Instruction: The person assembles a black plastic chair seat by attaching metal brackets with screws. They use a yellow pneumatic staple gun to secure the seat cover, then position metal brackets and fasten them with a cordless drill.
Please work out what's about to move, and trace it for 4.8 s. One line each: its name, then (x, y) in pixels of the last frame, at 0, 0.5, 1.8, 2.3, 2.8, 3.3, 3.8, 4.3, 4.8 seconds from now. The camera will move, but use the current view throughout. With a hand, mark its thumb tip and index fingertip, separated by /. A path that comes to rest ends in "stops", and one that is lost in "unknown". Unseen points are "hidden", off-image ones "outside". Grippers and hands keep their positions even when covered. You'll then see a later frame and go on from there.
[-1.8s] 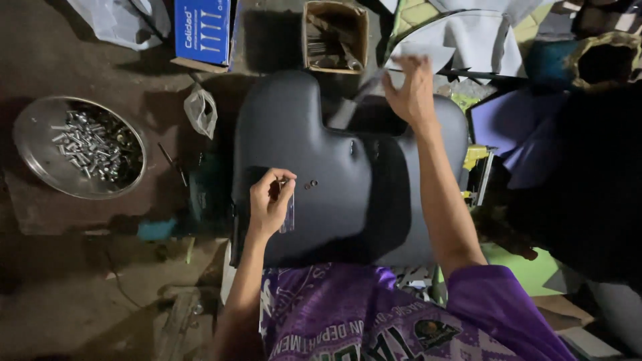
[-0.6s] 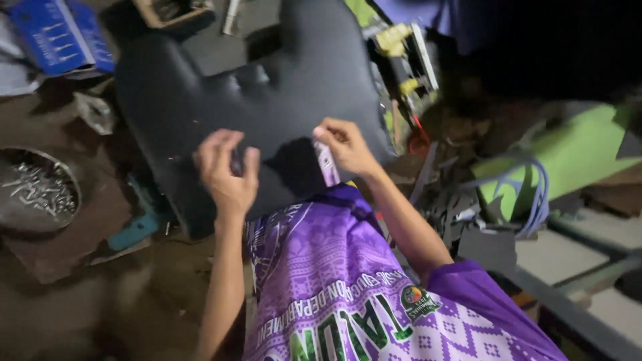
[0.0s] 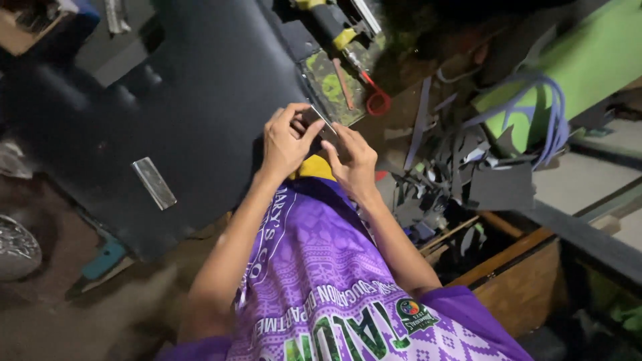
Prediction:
shiny metal bracket: (321, 120) (322, 98) (326, 115) (327, 112) (329, 112) (338, 96) (313, 123) stops
shiny metal bracket: (154, 183) (154, 183) (154, 183) (154, 183) (154, 183) (154, 183) (154, 183) (143, 244) (117, 262)
left hand: (323, 122)/(309, 108) (325, 100)/(318, 83) (329, 117)/(314, 77) (326, 112)/(320, 79) (327, 123)/(328, 95) (250, 179)/(251, 172) (64, 253)/(67, 249) (136, 280)/(126, 261) (84, 286)/(66, 264)
right hand: (322, 143)/(330, 126) (323, 122)/(333, 109) (341, 139)/(336, 129) (339, 132)/(334, 121) (337, 129)/(334, 114) (341, 115)/(344, 99) (192, 196)/(176, 164) (153, 276)/(96, 255) (116, 294)/(128, 295)

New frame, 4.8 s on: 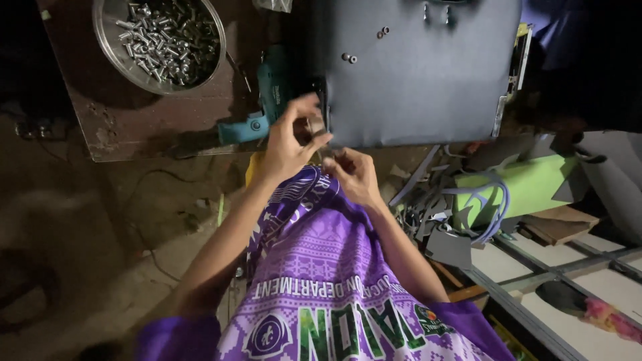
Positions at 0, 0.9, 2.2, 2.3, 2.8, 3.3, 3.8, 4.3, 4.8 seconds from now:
shiny metal bracket: (319, 132) (325, 116) (326, 116) (326, 113) (328, 113) (322, 113) (320, 114) (322, 113) (328, 114)
left hand: (334, 132)/(316, 103) (325, 121)/(319, 109) (315, 145)/(316, 119) (315, 144)/(318, 127) (319, 128)/(320, 115) (318, 127)/(316, 117) (320, 126)/(313, 122) (324, 122)/(314, 115) (282, 74)/(279, 75)
right hand: (319, 160)/(325, 166) (331, 137)/(343, 142) (328, 111)/(350, 134) (323, 113)/(337, 118) (328, 136)/(328, 108) (322, 137)/(323, 105) (321, 143)/(329, 113) (319, 141)/(329, 112) (361, 141)/(372, 118)

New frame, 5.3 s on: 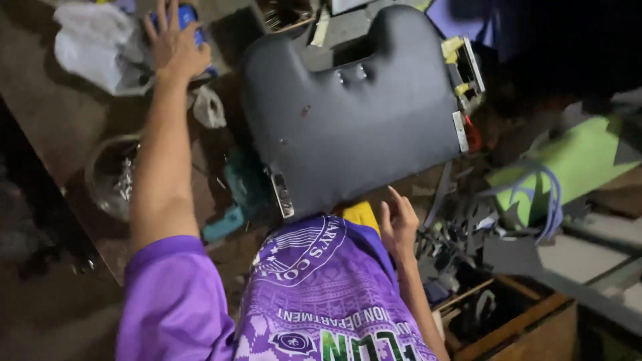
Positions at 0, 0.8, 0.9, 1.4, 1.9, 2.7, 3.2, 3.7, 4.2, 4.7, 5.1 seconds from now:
blue cardboard screw box: (186, 40) (184, 59) (186, 61) (182, 68) (182, 68) (182, 68) (182, 68) (182, 68) hidden hidden hidden
black screw: hidden hidden hidden hidden hidden hidden (342, 162) (336, 159) (329, 156) (323, 154) (323, 154)
black screw: hidden hidden hidden hidden hidden hidden (334, 165) (278, 169) (248, 199) (273, 222) (272, 218)
pair of small metal washers: (284, 141) (284, 141) (284, 141) (284, 141) (284, 141) (284, 141) (284, 141) (284, 141) (283, 177) (282, 219) (277, 219)
left hand: (201, 48)/(199, 23) (182, 38)/(160, 23) (166, 48)/(166, 39) (190, 55)/(182, 55) (188, 55)/(185, 50) (223, 66)/(221, 72) (337, 164)/(336, 164) (275, 170)/(277, 167) (248, 200)/(247, 192) (273, 223)/(265, 204) (271, 221)/(269, 213)
right hand: (383, 203)/(386, 187) (365, 146)/(362, 133) (364, 143)/(361, 132) (366, 144)/(362, 134) (321, 143)/(314, 129) (304, 132)/(303, 118) (342, 165)/(343, 158) (306, 157)/(301, 145) (274, 150)/(279, 154) (276, 215)/(274, 212) (275, 217)/(269, 215)

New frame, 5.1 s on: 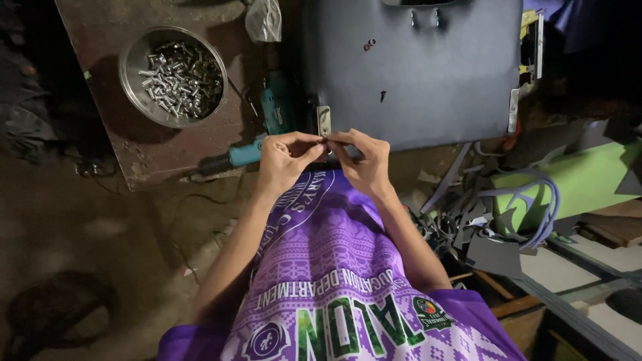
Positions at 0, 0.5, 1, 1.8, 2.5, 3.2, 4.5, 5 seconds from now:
teal electric drill: (275, 110) (275, 110) (275, 110) (275, 110) (268, 116) (309, 221) (397, 230) (374, 206)
black screw: (326, 143) (324, 147) (335, 155) (299, 186) (138, 214) (229, 151) (315, 136) (230, 125)
left hand: (325, 146)/(323, 138) (325, 140)/(323, 137) (332, 154)/(331, 149) (297, 186)/(294, 176) (139, 214)/(138, 206) (227, 150)/(236, 141) (311, 140)/(308, 129) (233, 126)/(232, 120)
right hand: (331, 143)/(328, 138) (330, 154)/(329, 154) (338, 159)/(338, 159) (315, 184)/(309, 180) (270, 126)/(261, 119) (301, 253)/(305, 260) (404, 263)/(415, 279) (373, 236)/(383, 257)

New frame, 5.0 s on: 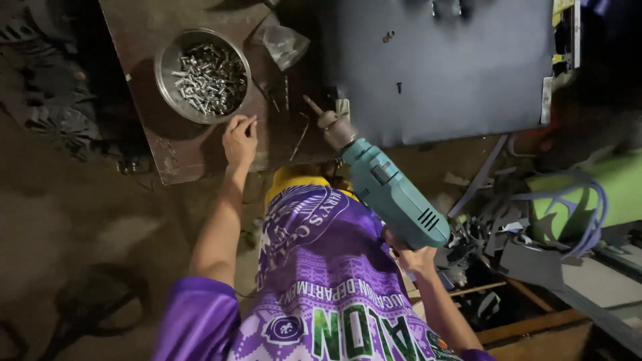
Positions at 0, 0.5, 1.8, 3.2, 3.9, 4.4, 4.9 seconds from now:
teal electric drill: (391, 193) (358, 176) (206, 216) (227, 195) (214, 203) (216, 196) (221, 193)
black screw: (253, 122) (214, 118) hidden hidden hidden hidden hidden
metal drill chuck key: hidden hidden hidden (190, 149) (214, 157) (211, 157) (241, 141)
left hand: (256, 123)/(255, 117) (273, 60)/(309, 64) (171, 198)/(229, 196) (221, 168)/(223, 161) (217, 166)/(228, 188) (216, 164)/(232, 187) (213, 158)/(225, 189)
right hand: (391, 224)/(401, 247) (356, 207)/(363, 217) (279, 104)/(269, 83) (194, 151)/(189, 139) (218, 154)/(214, 128) (218, 161)/(205, 142) (232, 124)/(261, 153)

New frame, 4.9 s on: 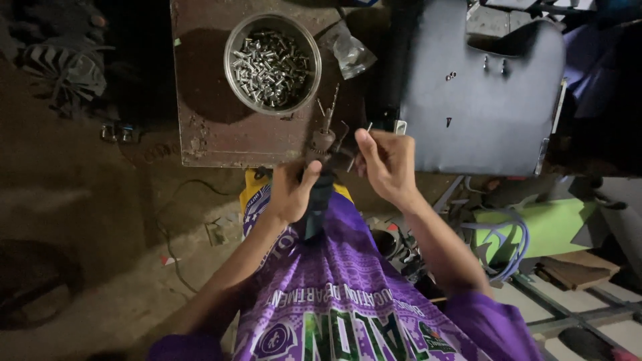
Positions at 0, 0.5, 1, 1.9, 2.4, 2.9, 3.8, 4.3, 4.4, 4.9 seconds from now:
teal electric drill: (317, 196) (312, 194) (314, 192) (302, 201) (298, 197) (308, 204) (318, 214) (327, 201) (315, 194) (303, 187)
metal drill chuck key: (358, 150) (347, 153) (344, 150) (343, 150) (334, 154) (347, 165) (381, 145) (406, 131) (383, 155) (337, 141)
left hand: (315, 160)/(306, 190) (318, 152)/(301, 186) (312, 155)/(307, 186) (318, 157)/(300, 188) (317, 169)/(308, 196) (322, 174)/(306, 198) (362, 183)/(351, 169) (357, 179)/(347, 188) (336, 159)/(322, 180) (307, 147)/(288, 173)
right hand: (362, 134)/(369, 165) (357, 134)/(353, 164) (344, 154)/(348, 145) (352, 177)/(348, 166) (346, 158)/(345, 154) (352, 194)/(348, 184) (357, 179)/(367, 174) (426, 129)/(414, 140) (381, 152)/(380, 153) (345, 146)/(334, 145)

